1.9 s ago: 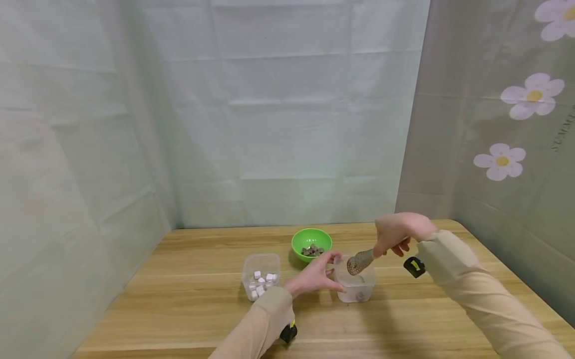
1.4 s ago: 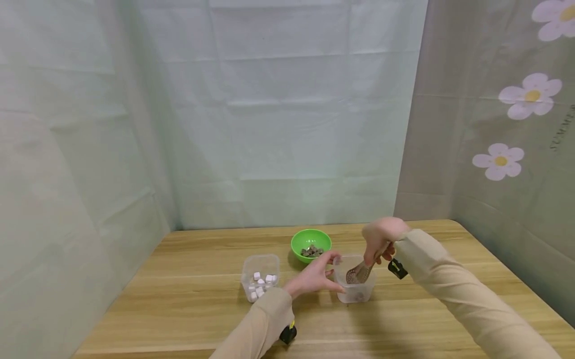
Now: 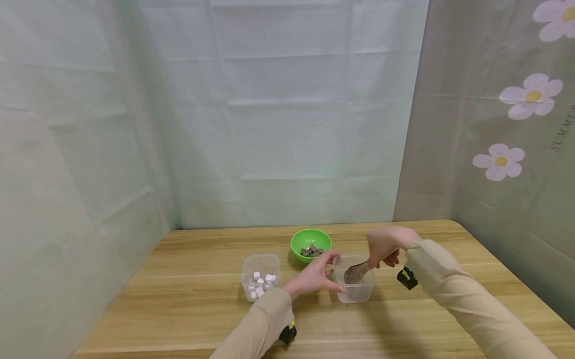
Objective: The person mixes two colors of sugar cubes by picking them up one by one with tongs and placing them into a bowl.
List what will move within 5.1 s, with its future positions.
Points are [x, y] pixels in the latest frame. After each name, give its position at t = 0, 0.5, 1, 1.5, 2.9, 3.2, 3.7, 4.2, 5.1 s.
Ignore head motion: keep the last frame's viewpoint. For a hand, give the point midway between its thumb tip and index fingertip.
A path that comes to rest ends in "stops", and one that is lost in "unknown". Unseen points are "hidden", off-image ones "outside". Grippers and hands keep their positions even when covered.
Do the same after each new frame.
metal tongs: [361, 269] [373, 270] [383, 271] [382, 250] [351, 242] [353, 237] [360, 238] [362, 230] [349, 240]
brown sugar cube: [349, 279] [354, 282] [361, 279] [359, 254] [330, 247] hidden hidden hidden hidden
left hand: [334, 274] [339, 280] [342, 284] [342, 284] [342, 282] [342, 282] [342, 280] [342, 279] [289, 262]
right hand: [367, 270] [383, 276] [393, 277] [392, 259] [350, 249] [352, 245] [360, 247] [361, 239] [350, 249]

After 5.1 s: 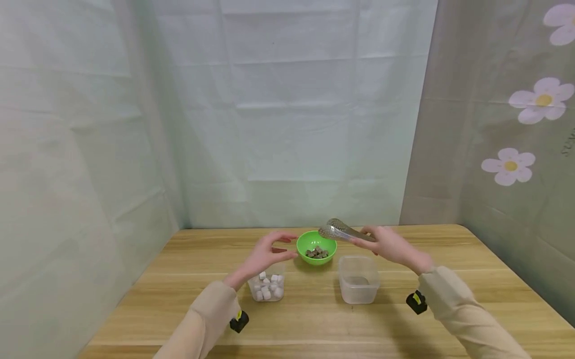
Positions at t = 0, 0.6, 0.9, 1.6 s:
metal tongs: [345, 232] [331, 241] [323, 247] [302, 255]
left hand: [287, 247] [254, 249] [248, 255] [250, 269]
right hand: [346, 241] [332, 253] [324, 257] [307, 265]

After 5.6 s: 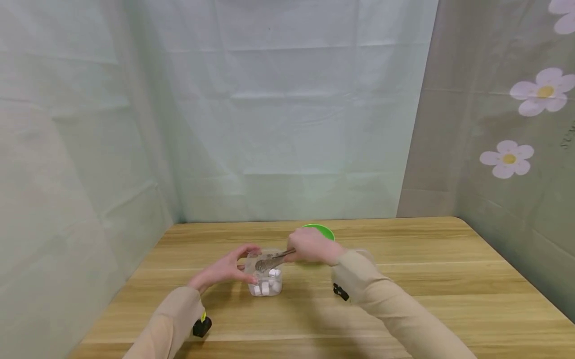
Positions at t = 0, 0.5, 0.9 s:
metal tongs: [276, 259] [280, 254] [289, 244]
white sugar cube: [259, 270] [260, 262] [268, 252]
right hand: [280, 264] [284, 259] [295, 253]

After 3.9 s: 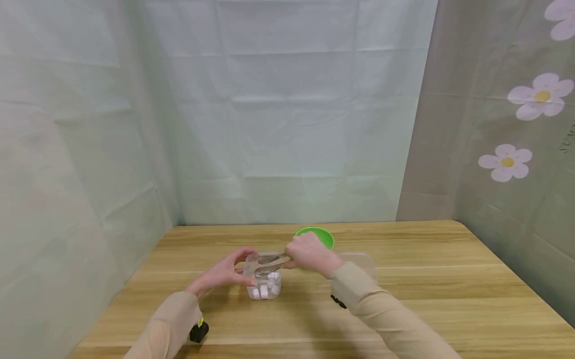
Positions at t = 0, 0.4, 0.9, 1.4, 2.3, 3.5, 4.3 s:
metal tongs: [273, 263] [271, 266] [270, 266] [270, 267] [270, 268] [276, 260] [309, 243]
white sugar cube: hidden hidden hidden hidden hidden [258, 264] [291, 244]
right hand: [280, 266] [274, 267] [271, 267] [271, 269] [270, 266] [285, 263] [318, 248]

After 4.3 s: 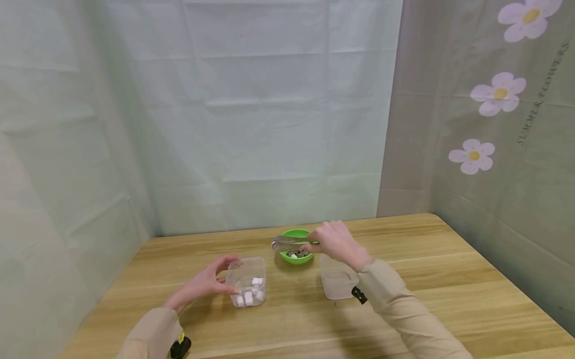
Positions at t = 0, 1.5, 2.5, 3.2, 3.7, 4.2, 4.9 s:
metal tongs: [293, 244] [305, 242] [264, 266] [259, 271] [259, 268] [261, 265] [257, 272]
white sugar cube: [275, 246] [296, 253] stops
right hand: [301, 249] [305, 250] [266, 266] [258, 267] [259, 268] [265, 269] [256, 272]

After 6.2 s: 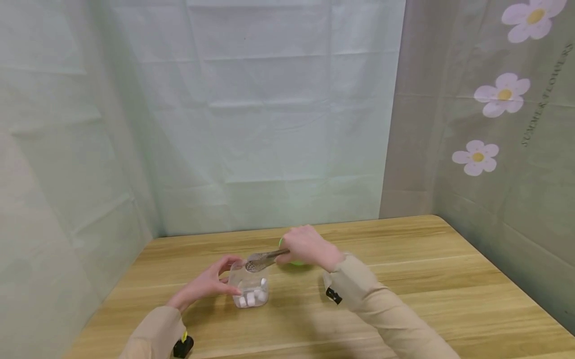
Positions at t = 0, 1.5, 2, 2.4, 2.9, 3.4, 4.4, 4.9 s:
metal tongs: [268, 258] [310, 237] [286, 245] [269, 259] [261, 272] [257, 276] stops
white sugar cube: [249, 267] [301, 255] stops
right hand: [275, 262] [312, 243] [292, 253] [278, 263] [268, 275] [260, 279] stops

